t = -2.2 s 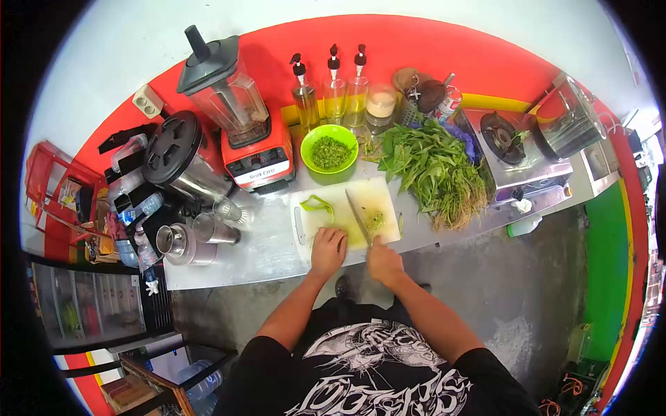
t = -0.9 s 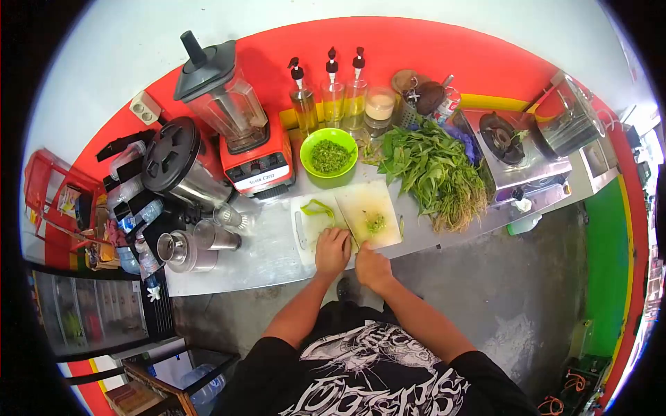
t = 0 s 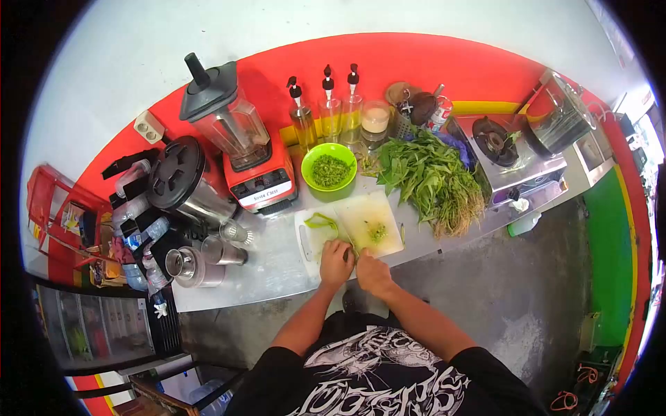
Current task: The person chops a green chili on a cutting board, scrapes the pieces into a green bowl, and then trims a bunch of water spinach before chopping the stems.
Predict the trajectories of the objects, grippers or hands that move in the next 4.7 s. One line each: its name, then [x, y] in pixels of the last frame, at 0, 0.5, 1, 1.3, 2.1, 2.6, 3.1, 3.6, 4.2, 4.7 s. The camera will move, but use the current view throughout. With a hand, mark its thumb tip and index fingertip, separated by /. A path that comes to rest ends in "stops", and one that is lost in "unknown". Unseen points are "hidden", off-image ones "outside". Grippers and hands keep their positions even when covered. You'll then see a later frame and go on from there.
kitchen knife: [351, 236] [350, 236] [349, 238] [349, 237] [346, 235] [346, 235] [346, 244] [367, 239] [388, 245] [379, 244]
green chili strips: [326, 217] [326, 217] [326, 217] [326, 217] [326, 217] [326, 217] [326, 217] [330, 230] [332, 225] [326, 257]
left hand: [350, 248]/[349, 245] [350, 249]/[349, 244] [350, 249]/[349, 245] [350, 249]/[349, 246] [348, 250]/[347, 246] [347, 250]/[347, 248] [339, 243]/[339, 241] [334, 239]/[333, 226] [339, 223]/[337, 219] [332, 257]/[329, 247]
right hand: [365, 267]/[369, 256] [363, 264]/[368, 256] [364, 265]/[370, 257] [366, 265]/[369, 255] [362, 264]/[366, 257] [360, 261]/[366, 256] [357, 268]/[366, 263] [377, 261]/[385, 255] [400, 263]/[409, 261] [392, 264]/[398, 260]

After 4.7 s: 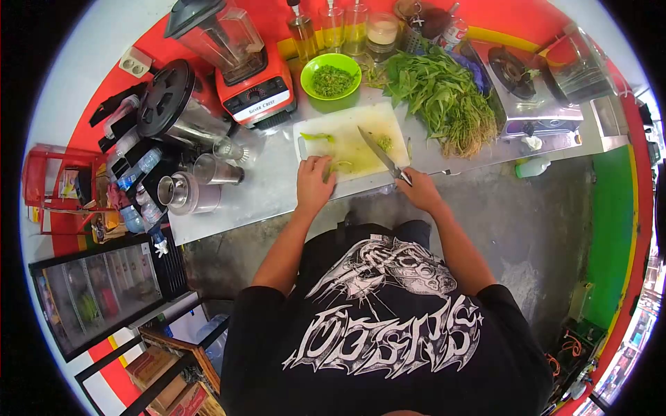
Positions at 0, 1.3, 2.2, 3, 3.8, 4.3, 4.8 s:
kitchen knife: [384, 157] [352, 142] [351, 146] stops
green chili strips: [327, 170] [350, 158] stops
left hand: [332, 169]/[330, 157] [346, 159]/[349, 153] stops
right hand: [398, 179]/[404, 176] [367, 177]/[371, 167] [367, 183]/[371, 171] [367, 184]/[371, 170] [366, 183]/[370, 170] stops

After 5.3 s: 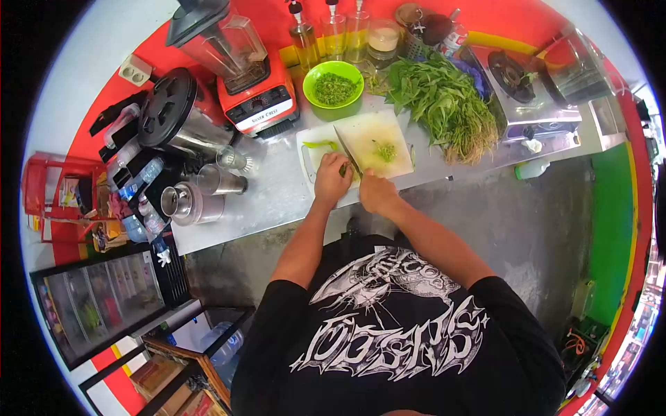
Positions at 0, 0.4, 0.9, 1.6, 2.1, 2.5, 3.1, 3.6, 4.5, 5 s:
kitchen knife: [350, 157] [352, 157] [380, 149] [364, 155] [363, 155] [364, 157] [358, 152] [358, 153] [356, 157] [350, 151]
green chili strips: [352, 171] [351, 169] [367, 159] [351, 168] stops
left hand: [349, 165]/[347, 160] [348, 164]/[347, 160] [363, 158]/[362, 150] [344, 183]/[346, 165] stops
right hand: [369, 189]/[372, 178] [375, 187]/[377, 176] [394, 175]/[400, 169] [373, 179]/[384, 179] [382, 179]/[386, 175] [379, 185]/[384, 179] [373, 176]/[380, 170] [369, 178]/[379, 175] [371, 186]/[377, 179] [366, 179]/[374, 175]

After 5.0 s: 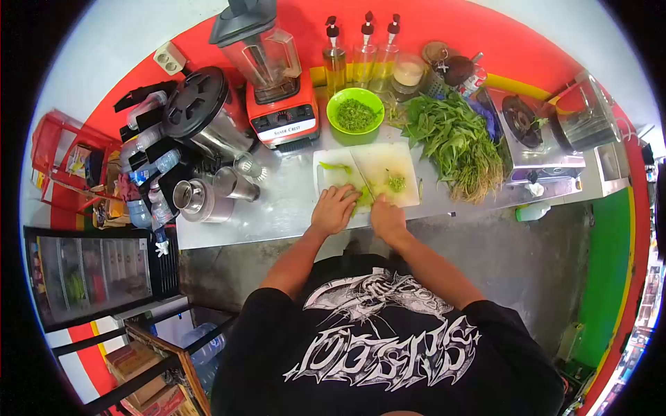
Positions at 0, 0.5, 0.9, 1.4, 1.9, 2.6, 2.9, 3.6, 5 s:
kitchen knife: [363, 177] [362, 173] [364, 182] [362, 178] [359, 176] [362, 185] [361, 188] [384, 180] [406, 182]
right hand: [374, 206]/[382, 203] [375, 203]/[381, 199] [377, 208]/[383, 205] [374, 207]/[381, 202] [373, 203]/[379, 198] [375, 212]/[379, 209] [376, 218]/[379, 209] [387, 206]/[397, 205] [411, 204]/[417, 206]

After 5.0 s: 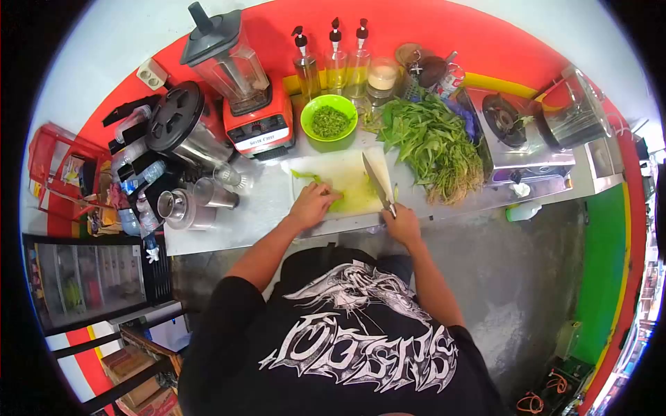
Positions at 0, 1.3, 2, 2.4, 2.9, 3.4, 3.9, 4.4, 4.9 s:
kitchen knife: [379, 187] [352, 193] [345, 183] [344, 183] [345, 189] [342, 191] [338, 189] stops
left hand: [330, 202]/[340, 194] [326, 223]/[333, 205] stops
right hand: [384, 209]/[391, 210] [361, 220]/[369, 216] [361, 214]/[364, 203] [360, 211]/[362, 204] [360, 217]/[363, 213] [358, 220]/[361, 214] [356, 216]/[358, 210] [354, 214]/[357, 207] [355, 220]/[356, 211]

